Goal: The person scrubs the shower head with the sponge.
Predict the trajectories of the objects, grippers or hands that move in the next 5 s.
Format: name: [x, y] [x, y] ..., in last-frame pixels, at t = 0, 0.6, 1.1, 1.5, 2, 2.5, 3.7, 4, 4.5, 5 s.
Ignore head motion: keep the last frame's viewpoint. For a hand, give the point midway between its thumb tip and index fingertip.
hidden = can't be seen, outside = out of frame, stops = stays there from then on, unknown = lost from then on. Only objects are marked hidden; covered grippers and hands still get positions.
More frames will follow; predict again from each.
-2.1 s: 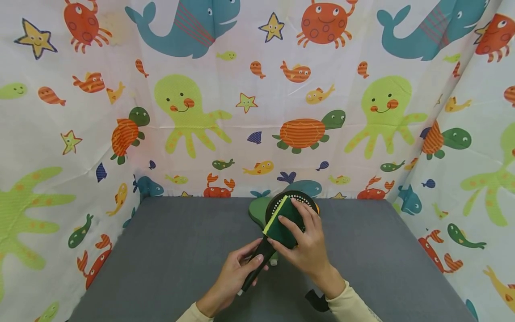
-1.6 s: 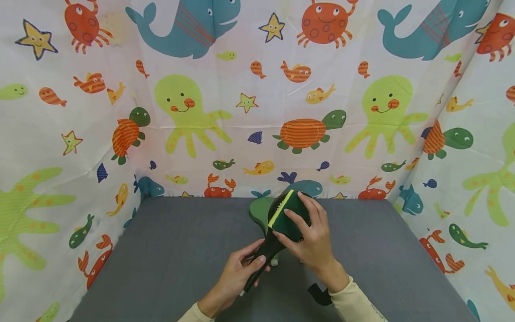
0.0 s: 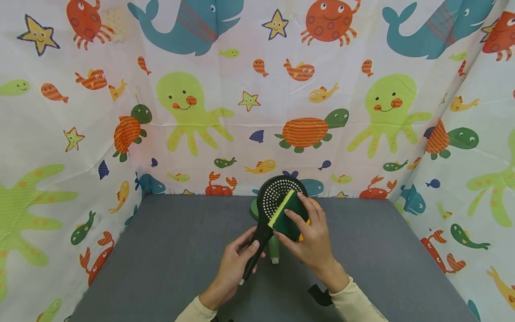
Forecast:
black shower head: [266, 224] [264, 211] stops
green and yellow sponge: [288, 216] [273, 229] [271, 233] [270, 237] [272, 236] [270, 240] [268, 240] [266, 245] [269, 245] [277, 232]
left hand: [261, 232] [258, 226] [261, 227] [260, 223] stops
right hand: [282, 222] [267, 235] [265, 242] [264, 246] [265, 245] [263, 251] [262, 250] [259, 256] [263, 256] [271, 241]

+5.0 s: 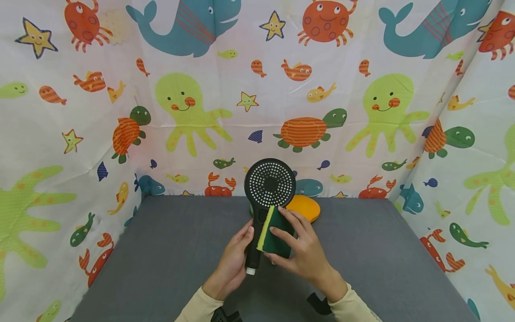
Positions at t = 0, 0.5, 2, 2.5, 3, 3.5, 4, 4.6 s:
green and yellow sponge: [276, 232] [271, 241] [265, 249] [269, 242] [267, 248] [268, 248] [272, 238] [267, 249]
right hand: [270, 241] [265, 252] [259, 258] [262, 252] [261, 258] [262, 259] [266, 247] [260, 260]

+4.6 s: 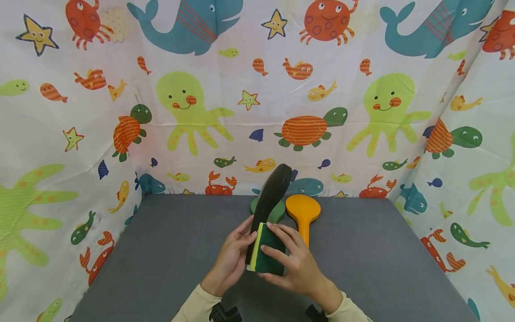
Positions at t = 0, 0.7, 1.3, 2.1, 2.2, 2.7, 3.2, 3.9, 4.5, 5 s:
black shower head: [263, 210] [265, 212] [267, 216] [268, 217] [266, 215] [265, 211] [258, 211] [242, 209] [229, 214] [228, 219]
green and yellow sponge: [268, 248] [277, 233] [285, 226] [284, 227] [280, 230] [273, 238] [272, 248] [298, 235] [317, 232] [324, 231]
left hand: [258, 221] [261, 226] [260, 229] [260, 228] [261, 226] [260, 223] [255, 220] [240, 219] [229, 223] [228, 226]
right hand: [262, 259] [270, 241] [280, 234] [278, 234] [275, 238] [268, 246] [265, 258] [291, 241] [311, 238] [318, 236]

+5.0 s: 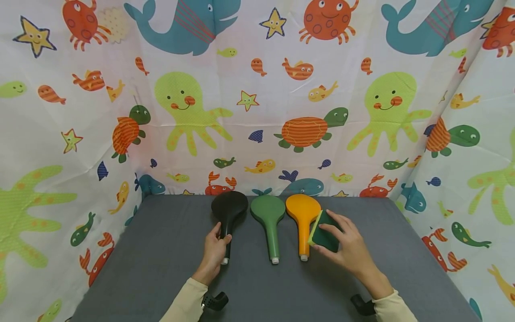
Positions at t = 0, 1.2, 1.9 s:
green and yellow sponge: [324, 232] [332, 233] [333, 242]
right hand: [318, 236] [327, 233] [329, 237]

